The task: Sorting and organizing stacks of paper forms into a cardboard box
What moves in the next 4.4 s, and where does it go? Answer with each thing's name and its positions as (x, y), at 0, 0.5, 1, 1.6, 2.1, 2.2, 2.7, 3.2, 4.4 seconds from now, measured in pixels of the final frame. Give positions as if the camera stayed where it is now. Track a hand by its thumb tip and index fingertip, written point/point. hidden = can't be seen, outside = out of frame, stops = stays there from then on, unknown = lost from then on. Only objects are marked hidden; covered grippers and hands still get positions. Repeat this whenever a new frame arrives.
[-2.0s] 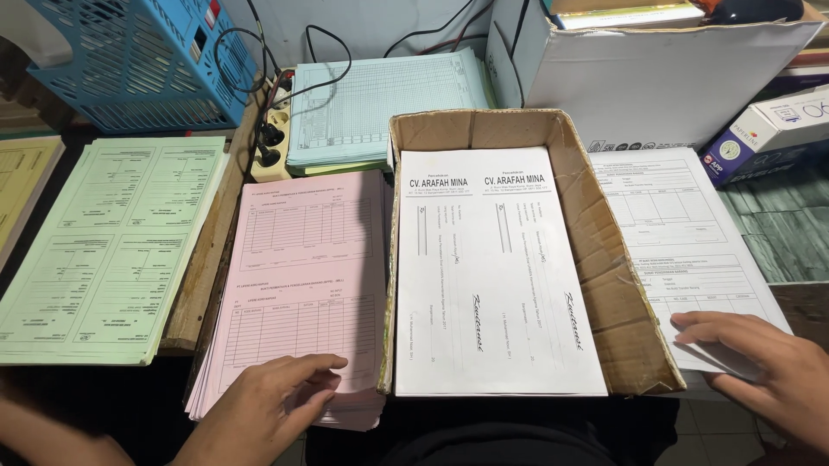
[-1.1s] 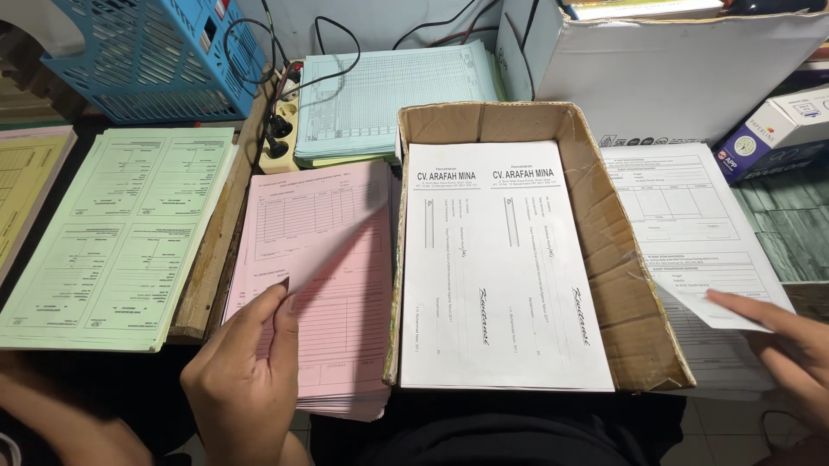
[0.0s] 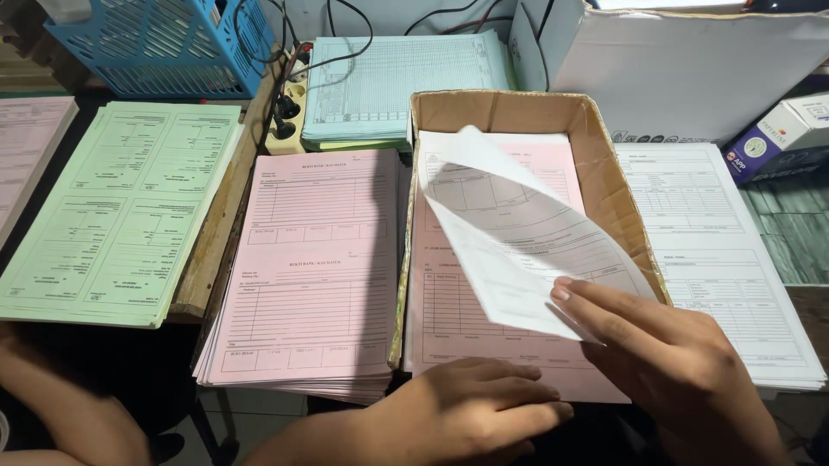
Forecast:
white form with wide columns: (525, 246) (504, 244) stops
left hand: (542, 438)/(562, 412) (490, 409)/(509, 380) (388, 373)/(380, 340) (475, 398)/(409, 277) (465, 388)/(413, 274) (441, 361)/(402, 268) (423, 354)/(372, 251) (416, 421)/(397, 285) (335, 367)/(343, 348)
right hand: (587, 342)/(562, 300) (546, 391)/(520, 354) (745, 411)/(719, 365) (560, 405)/(696, 302) (576, 396)/(682, 295) (620, 364)/(693, 282) (633, 358)/(680, 268) (650, 405)/(673, 266) (720, 351)/(695, 318)

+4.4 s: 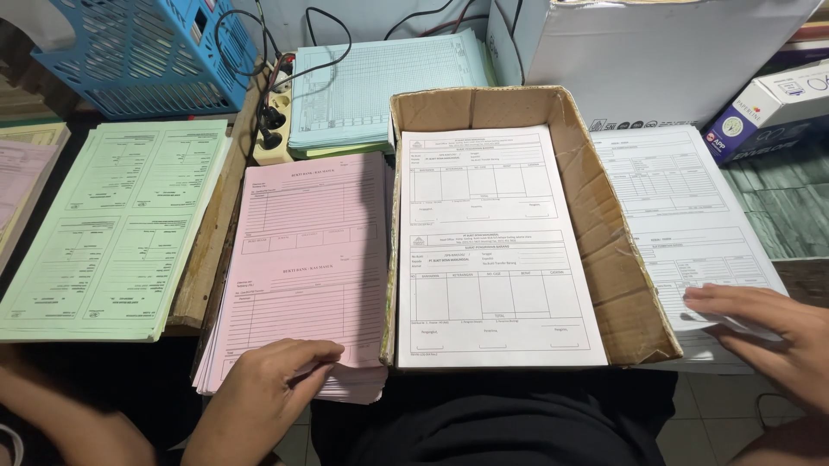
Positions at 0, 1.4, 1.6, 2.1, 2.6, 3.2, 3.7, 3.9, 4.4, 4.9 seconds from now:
pink lined form: (306, 259) (477, 251) (487, 254) (497, 241) (417, 247) hidden hidden hidden hidden hidden
white form with grid tables: (684, 228) (686, 226) (684, 226) (707, 169) (533, 194) (490, 238) stops
left hand: (333, 374)/(340, 355) (534, 376)/(547, 379) (530, 393)/(554, 390) (494, 376)/(515, 355) (496, 359)/(524, 340) (382, 433)/(400, 421) (387, 347)/(378, 300) (366, 328)/(364, 300) (433, 391)/(393, 292) (363, 394)/(354, 347)
right hand: (717, 334)/(689, 302) (754, 319)/(713, 276) (748, 308)/(720, 279) (814, 287)/(814, 260) (597, 359)/(556, 314) (519, 379)/(494, 340) (737, 300)/(757, 276) (711, 297)/(730, 258) (597, 396)/(645, 263) (666, 375)/(663, 288)

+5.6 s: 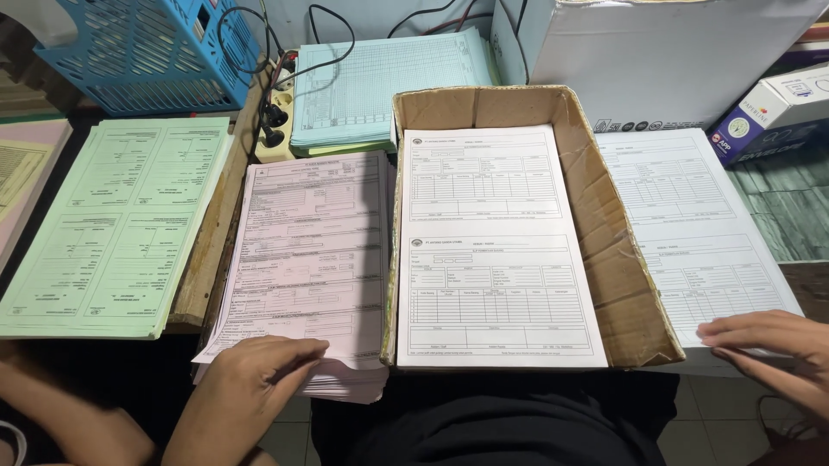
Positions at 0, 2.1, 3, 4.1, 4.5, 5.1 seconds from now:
pink densely printed form: (306, 256) (492, 235) (480, 134) hidden hidden hidden
white form with grid tables: (686, 230) (678, 242) (494, 254) (493, 237) stops
left hand: (320, 368)/(324, 349) (529, 401)/(524, 384) (395, 372)/(406, 268) (333, 385)/(338, 342) (322, 378)/(332, 367) (299, 343)/(306, 326)
right hand: (725, 355)/(705, 341) (738, 387)/(768, 351) (528, 404)/(485, 375) (700, 359)/(692, 322) (711, 367)/(687, 339) (734, 334)/(707, 308)

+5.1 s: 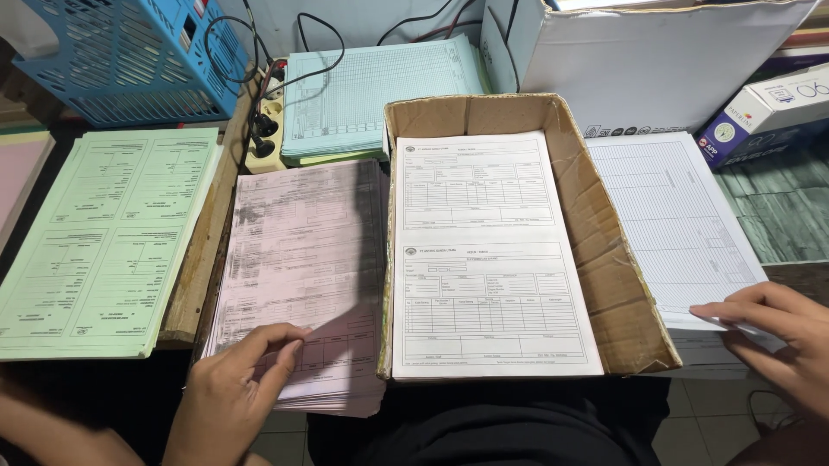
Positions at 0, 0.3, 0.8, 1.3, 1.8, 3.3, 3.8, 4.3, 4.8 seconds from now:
pink ink-smudged form: (298, 256) (295, 252) (442, 234) (494, 248) (485, 241) (492, 357) stops
white TOP ledger form: (676, 233) (677, 228) (680, 229) (676, 230) (684, 246) (681, 240) (597, 215) (494, 245) (487, 228)
left hand: (292, 352)/(299, 334) (267, 313)/(254, 294) (525, 364)/(520, 361) (524, 375)/(545, 359) (504, 386)/(514, 346) (512, 389)/(520, 361) (453, 363)/(430, 303) (425, 347)/(405, 252) (406, 405)/(406, 255)
right hand: (724, 332)/(697, 307) (728, 326)/(686, 300) (748, 333)/(689, 288) (746, 319)/(705, 277) (737, 296)/(740, 281) (770, 306)/(741, 282) (716, 366)/(716, 321) (507, 369)/(482, 325) (494, 397)/(478, 305)

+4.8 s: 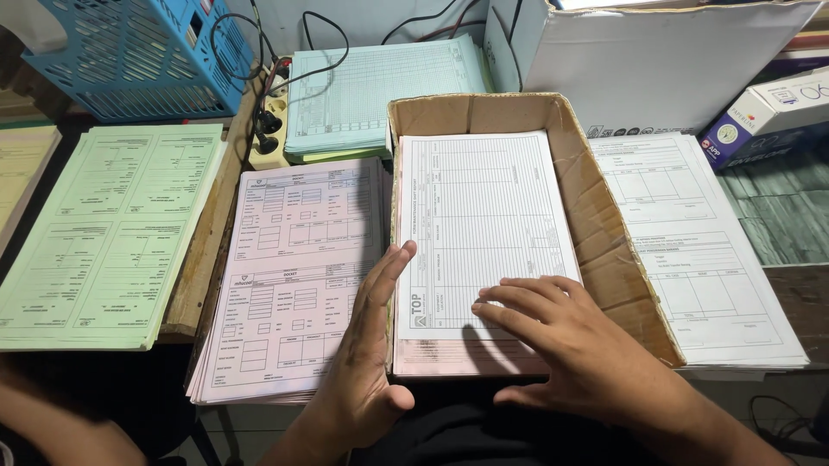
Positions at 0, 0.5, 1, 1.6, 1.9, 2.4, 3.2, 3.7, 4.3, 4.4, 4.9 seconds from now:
pink receipt form: (299, 269) (299, 269) (299, 269) (302, 268) (302, 264) (300, 255) (467, 254) (486, 256) (417, 309) (417, 309) hidden
white form with wide columns: (681, 239) (681, 239) (681, 239) (681, 240) (682, 239) (681, 243) (688, 244) (621, 224) (509, 190) (510, 217) (488, 260)
left hand: (404, 403)/(406, 256) (385, 407)/(376, 272) (331, 399)/(332, 372) (319, 393)/(327, 378) (314, 373)/(316, 364) (278, 307)/(279, 293) (536, 374)/(544, 370) (512, 405)/(529, 362) (501, 430)/(510, 400) (488, 462)/(494, 440) (433, 435)/(426, 425)
right hand: (492, 399)/(477, 307) (596, 437)/(604, 375) (688, 379)/(678, 339) (721, 346)/(704, 324) (709, 353)/(676, 321) (711, 351)/(671, 323) (768, 300)/(744, 279) unknown

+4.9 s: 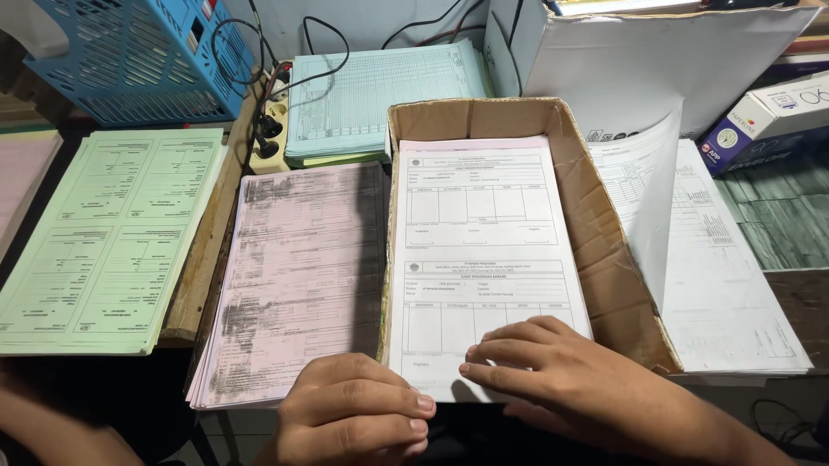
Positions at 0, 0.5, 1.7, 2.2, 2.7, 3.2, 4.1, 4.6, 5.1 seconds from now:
white form with wide columns: (487, 261) (479, 245) (479, 245) (479, 245) (479, 245) (479, 245) (479, 245) hidden hidden
pink ink-smudged form: (302, 273) (302, 273) (302, 273) (294, 264) (292, 260) (287, 231) (493, 253) (481, 246) (459, 244)
white form with grid tables: (644, 207) (644, 207) (665, 226) (663, 225) (664, 225) (667, 226) (674, 227) (650, 234) (598, 248)
left hand: (432, 436)/(425, 426) (391, 400)/(390, 383) (327, 398)/(333, 365) (319, 376)/(323, 350) (293, 357)/(289, 312) (302, 315)/(287, 309) (527, 386)/(555, 368) (510, 379)/(516, 359) (509, 426)/(517, 421)
right hand: (496, 403)/(464, 361) (577, 376)/(549, 323) (719, 326)/(700, 307) (711, 327)/(695, 305) (710, 328)/(686, 303) (707, 327)/(682, 301) (760, 305)/(728, 278) unknown

